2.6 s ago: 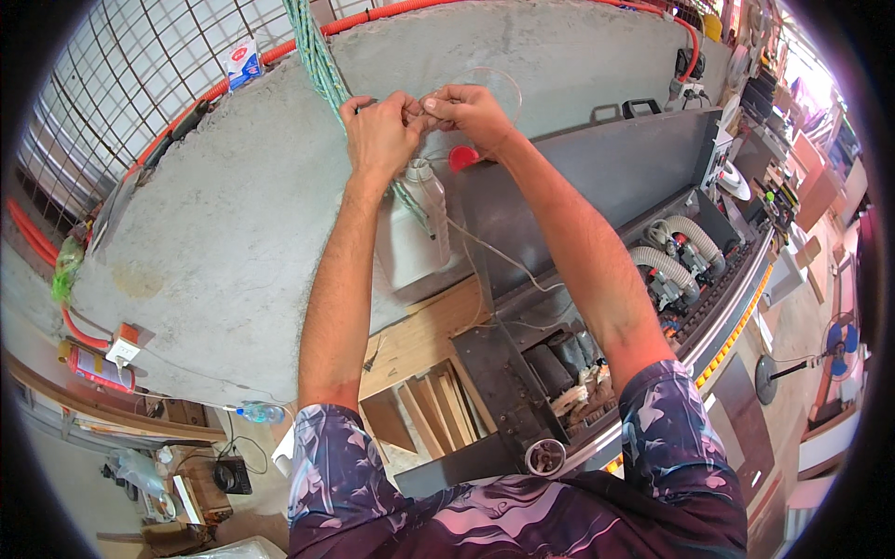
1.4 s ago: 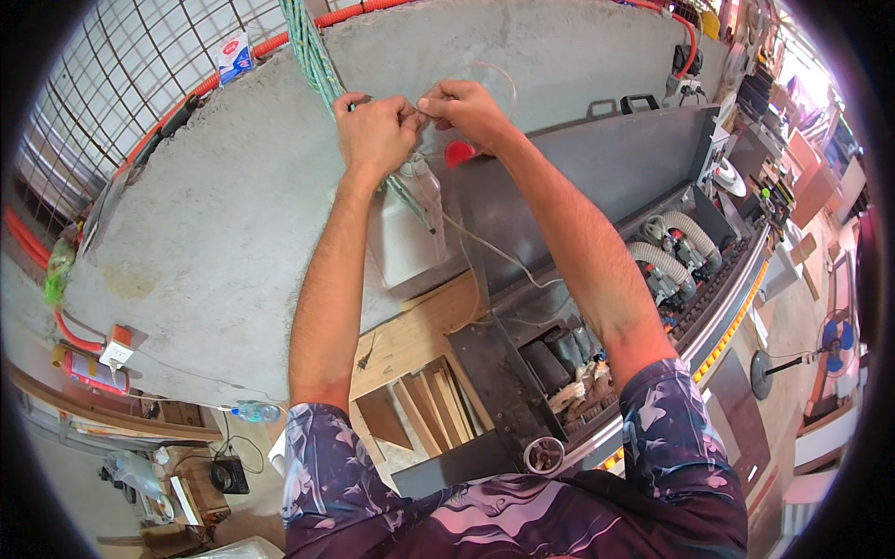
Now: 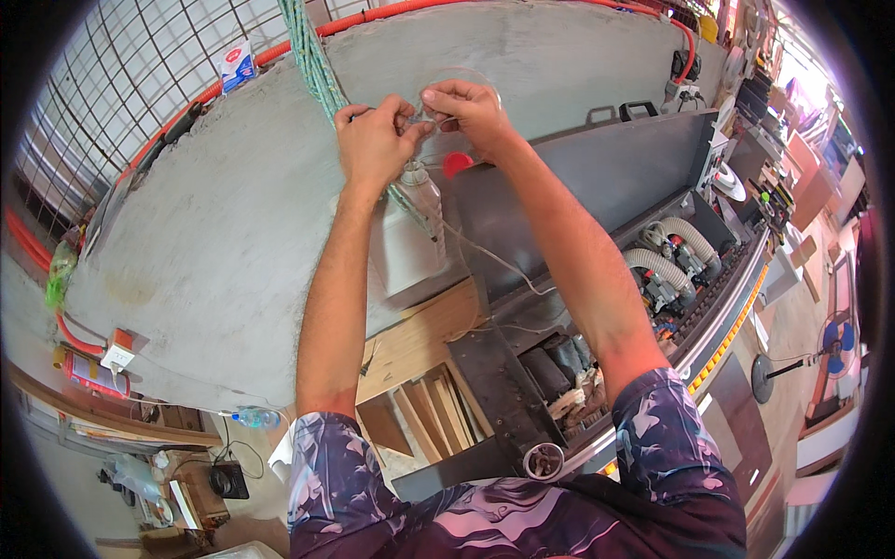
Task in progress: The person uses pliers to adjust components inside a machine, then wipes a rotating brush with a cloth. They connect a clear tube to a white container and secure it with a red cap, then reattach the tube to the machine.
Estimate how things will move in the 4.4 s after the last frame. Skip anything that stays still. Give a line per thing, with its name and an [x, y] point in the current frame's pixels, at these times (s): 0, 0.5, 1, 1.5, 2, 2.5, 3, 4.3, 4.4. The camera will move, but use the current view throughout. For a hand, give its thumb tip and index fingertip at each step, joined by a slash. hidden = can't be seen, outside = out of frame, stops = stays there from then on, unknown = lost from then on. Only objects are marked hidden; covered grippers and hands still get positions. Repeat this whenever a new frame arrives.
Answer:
left hand: [428, 128]/[408, 117] [431, 127]/[416, 121] [428, 125]/[417, 116] [432, 134]/[411, 120] [441, 135]/[418, 114] [437, 137]/[425, 127] [424, 131]/[421, 124] stops
right hand: [426, 95]/[426, 100] [430, 97]/[430, 102] [431, 95]/[428, 100] [443, 55]/[438, 76] [444, 122]/[452, 132] [459, 128]/[459, 128] [448, 128]/[446, 122] [440, 133]/[443, 131] [447, 135]/[446, 125]

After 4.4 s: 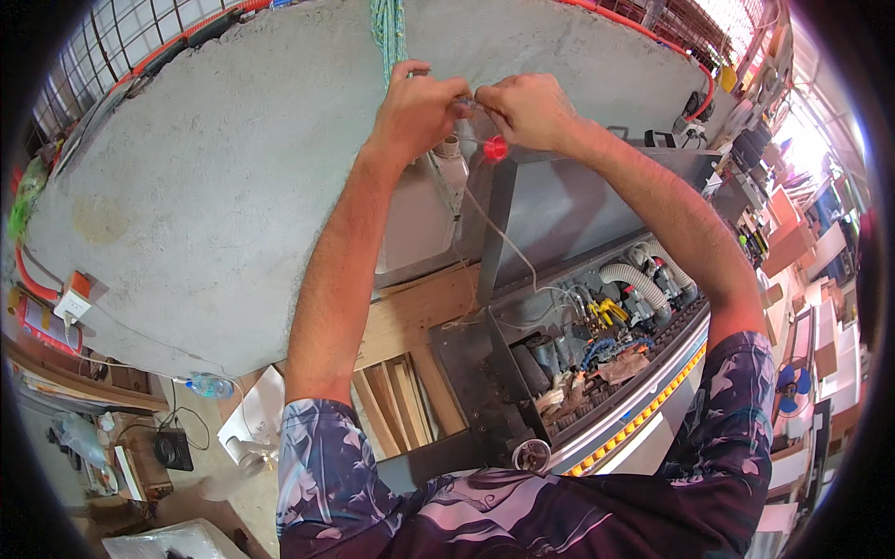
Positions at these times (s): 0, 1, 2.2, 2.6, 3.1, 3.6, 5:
clear flexible tube: [468, 101] [467, 91] [469, 97] [471, 110] [487, 117] [455, 121] [440, 125]
red plastic cap: [494, 150] [500, 157] [500, 157] [512, 152] [525, 146] [503, 150] hidden
left hand: [464, 107]/[465, 97] [462, 93]/[462, 84] [457, 86]/[455, 85] [458, 120]/[453, 116] [446, 128]/[445, 124] [451, 121]/[446, 118] [429, 114]/[420, 105]
right hand: [493, 115]/[493, 105] [491, 94]/[471, 81] [480, 92]/[473, 90] [475, 123]/[469, 109] [520, 114]/[514, 110] [464, 119]/[463, 107] [581, 408]/[581, 407]

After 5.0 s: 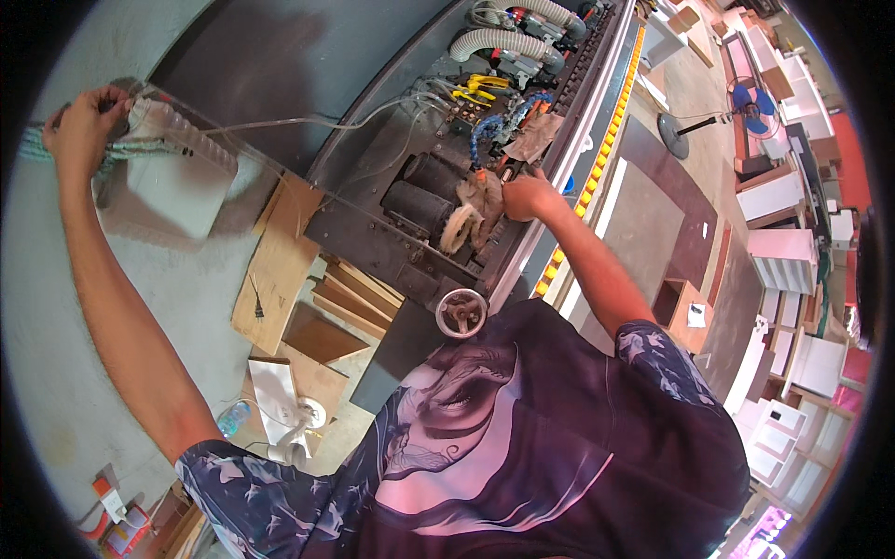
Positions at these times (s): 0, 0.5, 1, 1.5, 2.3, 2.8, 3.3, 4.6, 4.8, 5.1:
right hand: [510, 207]/[513, 204] [516, 198]/[514, 193] [510, 196]/[510, 191] [511, 195]/[509, 191] [509, 195]/[510, 191] [508, 197]/[507, 192] [502, 194]/[504, 190] [500, 187]/[502, 181] stops

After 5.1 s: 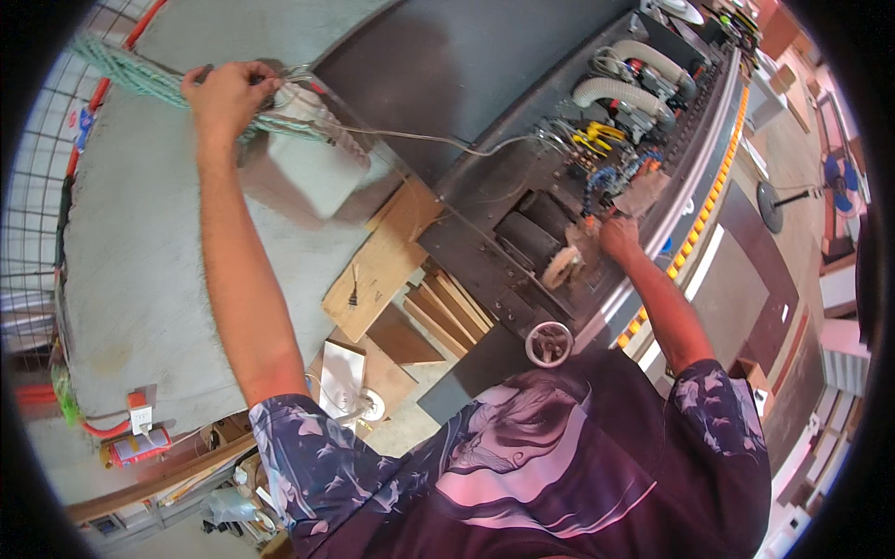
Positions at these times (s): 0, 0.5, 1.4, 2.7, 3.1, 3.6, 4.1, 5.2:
right hand: [607, 235]/[609, 231] [607, 237]/[609, 238] [605, 238]/[607, 239] [604, 239]/[605, 240] [606, 239]/[607, 240] [605, 238]/[605, 240] [604, 239]/[606, 236] [585, 252]/[603, 230]

